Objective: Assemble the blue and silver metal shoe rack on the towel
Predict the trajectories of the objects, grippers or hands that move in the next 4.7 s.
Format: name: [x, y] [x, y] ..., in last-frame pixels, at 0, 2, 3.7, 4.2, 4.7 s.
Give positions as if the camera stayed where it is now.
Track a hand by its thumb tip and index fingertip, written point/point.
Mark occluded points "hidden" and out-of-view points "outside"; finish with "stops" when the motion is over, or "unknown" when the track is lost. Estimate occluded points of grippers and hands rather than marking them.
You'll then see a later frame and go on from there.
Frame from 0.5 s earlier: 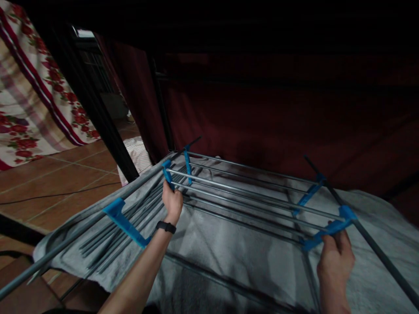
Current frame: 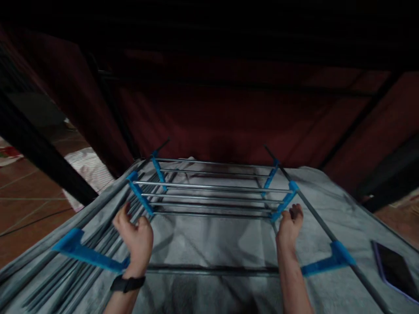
blue and silver shoe rack frame: [213, 214] [217, 211] hidden hidden [206, 235]
left hand: [145, 212]/[133, 199] [274, 169]/[272, 171] unknown
right hand: [285, 213]/[293, 204] [277, 163]/[273, 163] unknown

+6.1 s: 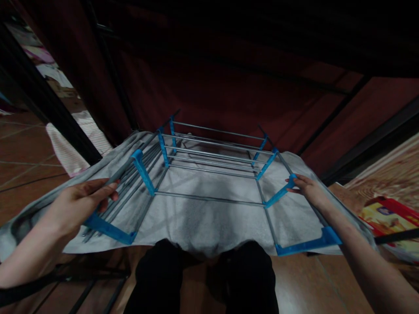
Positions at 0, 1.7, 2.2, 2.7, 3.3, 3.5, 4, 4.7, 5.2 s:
silver metal rod: hidden hidden hidden hidden [13, 153] [179, 181] [205, 216] [209, 182] [211, 183]
left hand: [127, 181]/[119, 192] [84, 210]/[90, 208] [114, 223]/[116, 219] [110, 229]/[109, 228] [56, 294]/[60, 290] [116, 294]/[117, 285] [156, 259]/[155, 255] [137, 193]/[130, 186] [140, 170]/[134, 164]
right hand: [291, 179]/[288, 177] [252, 251]/[242, 235] [221, 238]/[213, 232] [220, 237]/[209, 234] [220, 238]/[207, 235] [221, 237]/[208, 234] [197, 233]/[186, 223] [191, 184]/[183, 177] [187, 178]/[182, 170]

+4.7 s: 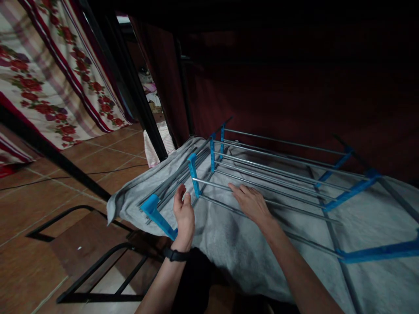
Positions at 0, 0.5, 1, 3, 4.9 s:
blue and silver shoe rack frame: [262, 192] [259, 189] [258, 187] [263, 182] [257, 188]
silver metal rod: [259, 198] [263, 201] [268, 195] [251, 196] [245, 202]
left hand: [188, 193]/[183, 185] [193, 172]/[190, 166] [193, 168]/[191, 163] [193, 170]/[199, 171] [190, 179]/[187, 174]
right hand: [237, 195]/[229, 186] [235, 188]/[229, 179] [234, 185]/[230, 176] [237, 194]/[228, 184] [234, 193]/[233, 198]

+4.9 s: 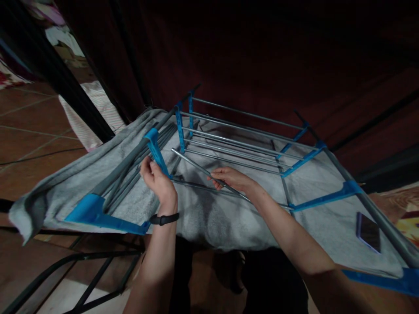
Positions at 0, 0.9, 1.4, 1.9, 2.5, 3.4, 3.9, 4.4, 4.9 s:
blue and silver shoe rack frame: [232, 166] [230, 179] [230, 179] [231, 178] [231, 176] [233, 170] [240, 173] stops
silver metal rod: [221, 182] [256, 251] [250, 278] [244, 268] [244, 258] [246, 252] [239, 246] [232, 240] [224, 234]
left hand: [151, 164]/[147, 158] [117, 254]/[110, 241] [124, 250]/[118, 235] [124, 238]/[119, 218] [124, 235]/[124, 218] [129, 241]/[118, 217] [295, 276]/[303, 251] [359, 295]/[351, 280] [365, 290]/[346, 275]
right hand: [209, 175]/[208, 180] [196, 247]/[189, 243] [191, 261]/[181, 248] [196, 251]/[189, 238] [197, 245]/[186, 233] [193, 245]/[185, 244] unknown

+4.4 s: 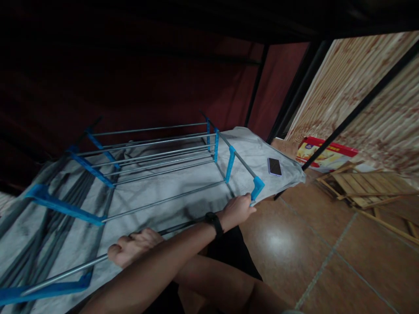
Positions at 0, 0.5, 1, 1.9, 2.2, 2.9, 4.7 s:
blue and silver shoe rack frame: [174, 179] [174, 179] [173, 177] [172, 176] [171, 176] [164, 178] [166, 180]
silver metal rod: [164, 232] [161, 234] [160, 234] [156, 233] [155, 234] [149, 238] [178, 226]
left hand: [252, 209]/[250, 204] [254, 204]/[250, 203] [253, 202]/[250, 202] [249, 202]/[248, 202] [248, 202]/[247, 201] [247, 203]/[247, 198] outside
right hand: [119, 262]/[117, 255] [225, 244]/[219, 247] [254, 193]/[247, 191] [254, 192]/[247, 191] [254, 193]/[247, 192] [257, 195]/[245, 190] unknown

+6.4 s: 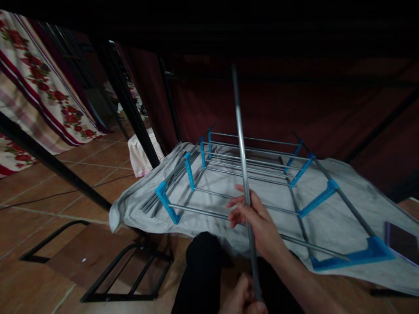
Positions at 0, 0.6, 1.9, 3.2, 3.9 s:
silver metal rod: [246, 188] [251, 164] [249, 195] [254, 190] [253, 188]
right hand: [239, 202]/[236, 188] [237, 158]/[239, 160] [236, 193]/[237, 198] [236, 190]/[237, 193] [234, 188]/[235, 191]

